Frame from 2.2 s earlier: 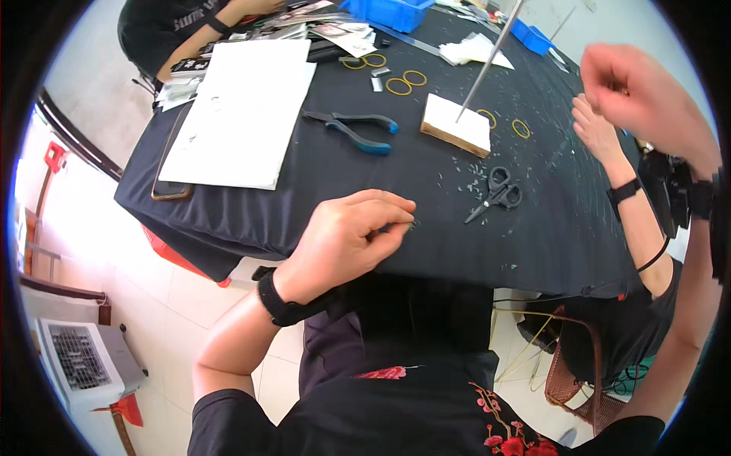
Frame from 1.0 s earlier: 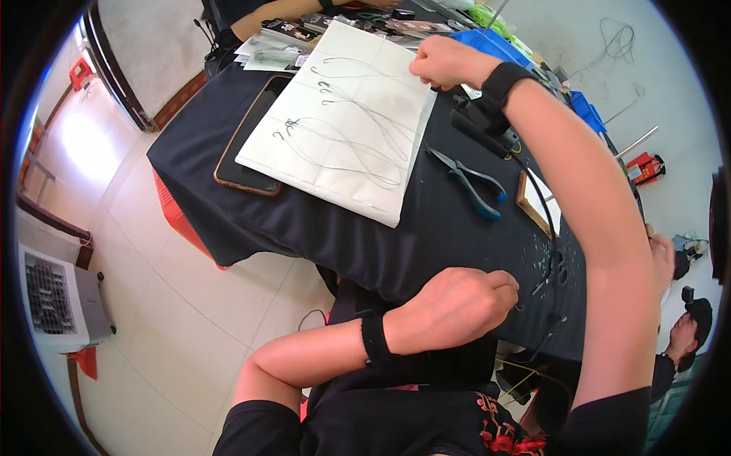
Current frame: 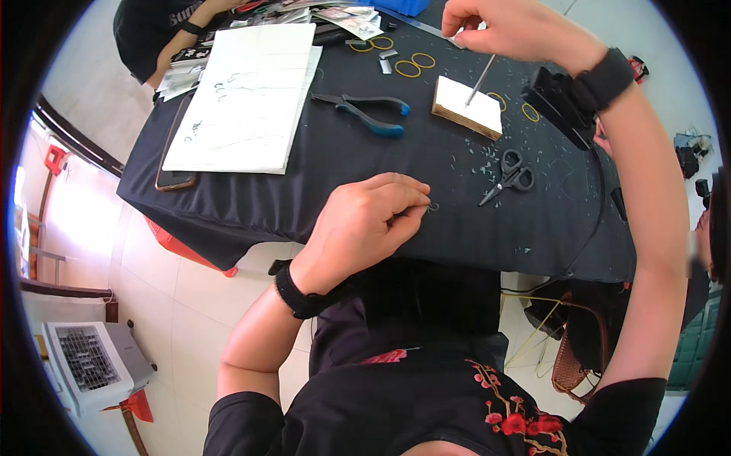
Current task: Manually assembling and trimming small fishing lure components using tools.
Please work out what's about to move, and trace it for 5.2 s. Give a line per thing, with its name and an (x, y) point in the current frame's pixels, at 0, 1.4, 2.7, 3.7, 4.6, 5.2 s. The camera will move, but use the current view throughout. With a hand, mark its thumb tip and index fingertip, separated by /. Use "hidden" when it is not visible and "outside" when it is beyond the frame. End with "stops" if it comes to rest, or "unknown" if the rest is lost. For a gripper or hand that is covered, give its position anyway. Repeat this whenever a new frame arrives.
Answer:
smartphone in brown case: (172, 150) (172, 150) (172, 150) (172, 150) (176, 142) (182, 133)
small fishing hook with line: (432, 206) (406, 209) (406, 208) (195, 170) (180, 175) (182, 173)
left hand: (416, 207)/(423, 198) (394, 208)/(401, 204) (393, 208)/(400, 204) (191, 180)/(190, 174) (174, 181)/(174, 175) (174, 180)/(175, 174)
right hand: (464, 36)/(458, 32) (558, 142)/(558, 141) (591, 174)/(591, 173) outside (295, 32)/(300, 29) (300, 51)/(304, 44)

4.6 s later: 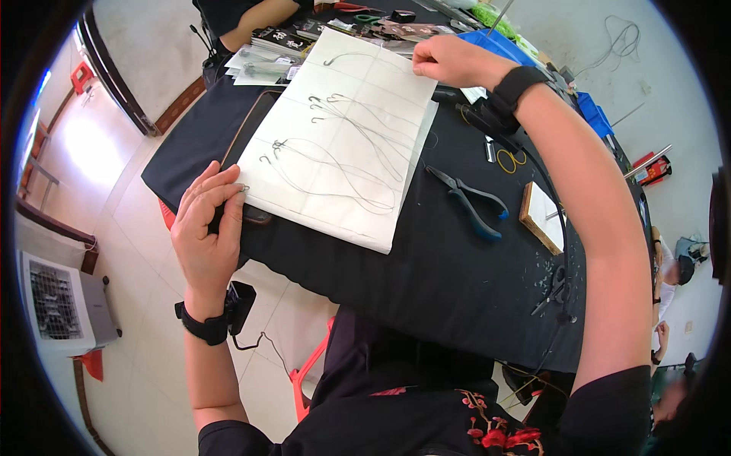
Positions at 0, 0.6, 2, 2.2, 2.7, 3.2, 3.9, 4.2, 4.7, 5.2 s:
smartphone in brown case: (247, 142) (263, 130) (197, 140) (208, 129) stops
small fishing hook with line: (244, 189) (248, 188) (207, 181) (282, 131) (315, 127) (320, 116) (329, 208) (415, 316) (611, 265) (600, 245)
left hand: (234, 195)/(236, 187) (235, 193)/(237, 185) (199, 185)/(201, 176) (267, 141)/(269, 133) (297, 135)/(297, 130) (303, 118)/(301, 114) (301, 204)/(310, 198) (401, 317)/(417, 311) (615, 260)/(610, 255) (600, 242)/(595, 239)
right hand: (417, 69)/(421, 67) (438, 108)/(440, 99) (369, 165)/(373, 165) (377, 131)/(379, 132) (368, 113)/(353, 111) (384, 89)/(366, 87) (562, 291)/(561, 277) (619, 324)/(620, 315) (625, 271)/(624, 261) (604, 255)/(603, 241)

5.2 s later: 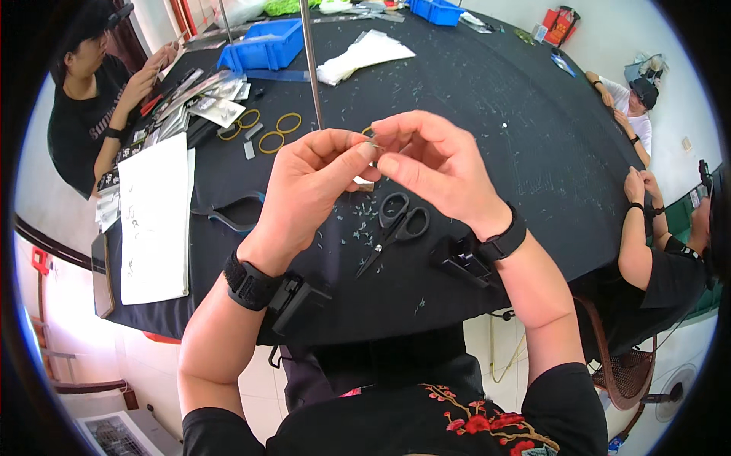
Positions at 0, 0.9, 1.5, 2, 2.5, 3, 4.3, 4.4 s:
small fishing hook with line: (376, 148) (378, 150) (386, 163) (392, 167) (383, 166) (387, 167) (382, 170) (381, 170)
left hand: (365, 147)/(373, 144) (364, 158)/(373, 163) (375, 181)/(372, 173) (378, 182)/(379, 177) (375, 184)/(368, 178) stops
right hand: (388, 156)/(379, 138) (408, 155)/(408, 147) (402, 168)/(399, 154) (402, 177)/(408, 169) (412, 168)/(413, 161) (402, 167)/(398, 166) (399, 175)/(392, 166) (396, 177)/(395, 167)

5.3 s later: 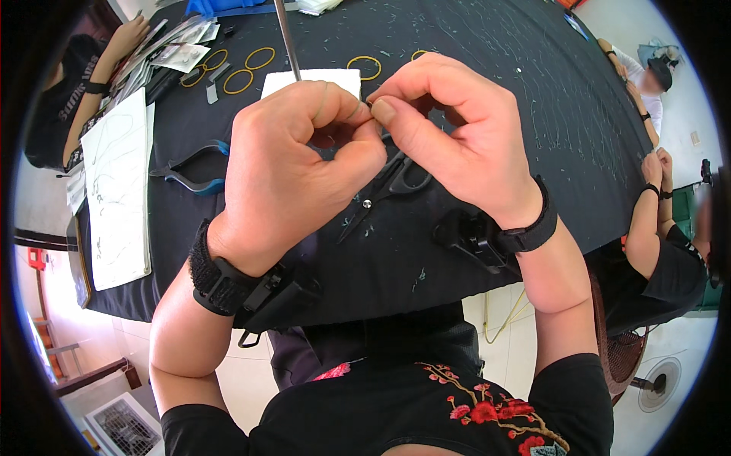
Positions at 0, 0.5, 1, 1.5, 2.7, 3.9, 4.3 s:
small fishing hook with line: (370, 107) (377, 90) (372, 102) (369, 107) (372, 110) (470, 35) (446, 36)
left hand: (364, 131)/(356, 124) (352, 112)/(352, 108) (362, 122)/(354, 121) (358, 121)/(351, 123) (362, 128)/(355, 122) (254, 60)/(317, 33) (177, 49)/outside
right hand: (397, 111)/(392, 105) (393, 92)/(383, 97) (396, 107)/(379, 94) (389, 114)/(391, 104) (391, 109)/(388, 109) (482, 27)/(469, 32) (451, 37)/(448, 47)

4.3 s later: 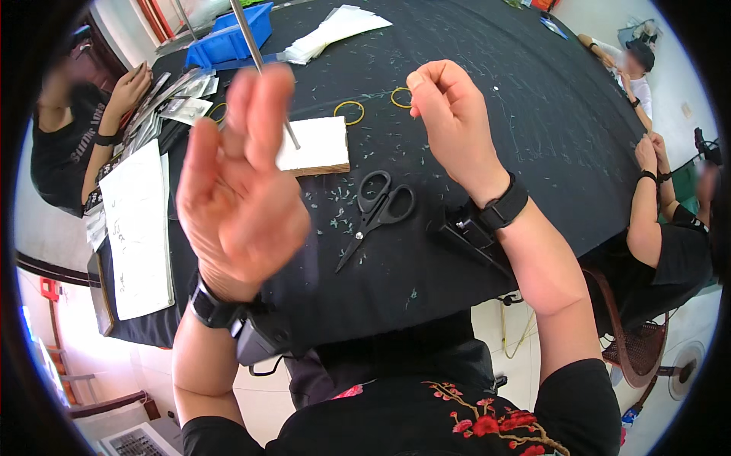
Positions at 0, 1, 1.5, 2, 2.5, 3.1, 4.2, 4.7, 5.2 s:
small fishing hook with line: (410, 80) (374, 151) (373, 159) (372, 158) (359, 162) (350, 161) (358, 157) (358, 155) (133, 131)
left hand: (193, 125)/(248, 76) (366, 172)/(365, 160) (368, 176)/(363, 166) (367, 176)/(365, 167) (351, 173)/(344, 174) (342, 174)/(333, 178) (345, 167)/(350, 166) (341, 164)/(352, 165) (90, 133)/(100, 106)
right hand: (414, 80)/(415, 89) (383, 139)/(388, 145) (377, 148)/(383, 154) (374, 142)/(380, 154) (370, 146)/(369, 154) (366, 165)/(368, 157) (374, 159)/(373, 149) (372, 158)/(373, 150) (364, 159)/(359, 148)

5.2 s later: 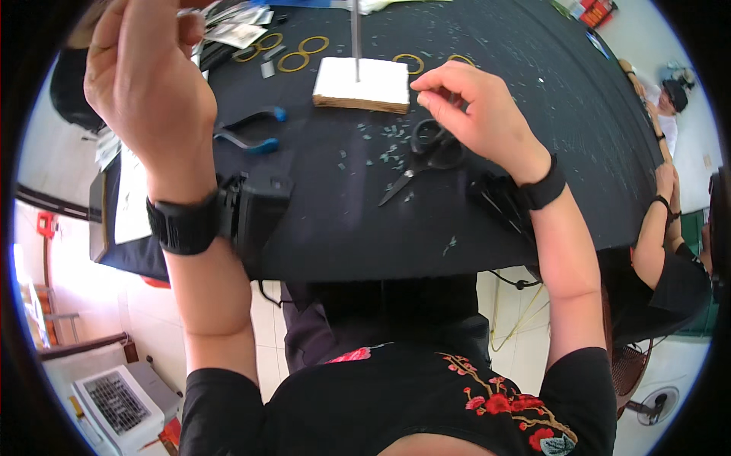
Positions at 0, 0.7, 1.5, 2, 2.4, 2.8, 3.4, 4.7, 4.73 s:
blue-handled pliers: (234, 131) (306, 121) (430, 92) (427, 90) (430, 98) (443, 102) (456, 98) (439, 108) (441, 105)
small fishing hook with line: (201, 11) hidden (390, 38) (381, 46) (381, 55) (400, 56) (418, 56) (400, 52) (402, 54)
left hand: (154, 1)/outside outside (374, 50)/(371, 55) (373, 54)/(369, 59) (374, 67)/(364, 70) (381, 73)/(370, 73) (382, 68)/(377, 68) stops
right hand: (423, 101)/(419, 90) (314, 138)/(310, 135) (423, 172)/(469, 149) (430, 148)/(474, 139) (440, 156)/(482, 146) (445, 152)/(490, 147) (444, 145)/(486, 150) (432, 179)/(462, 87) (429, 182)/(460, 87)

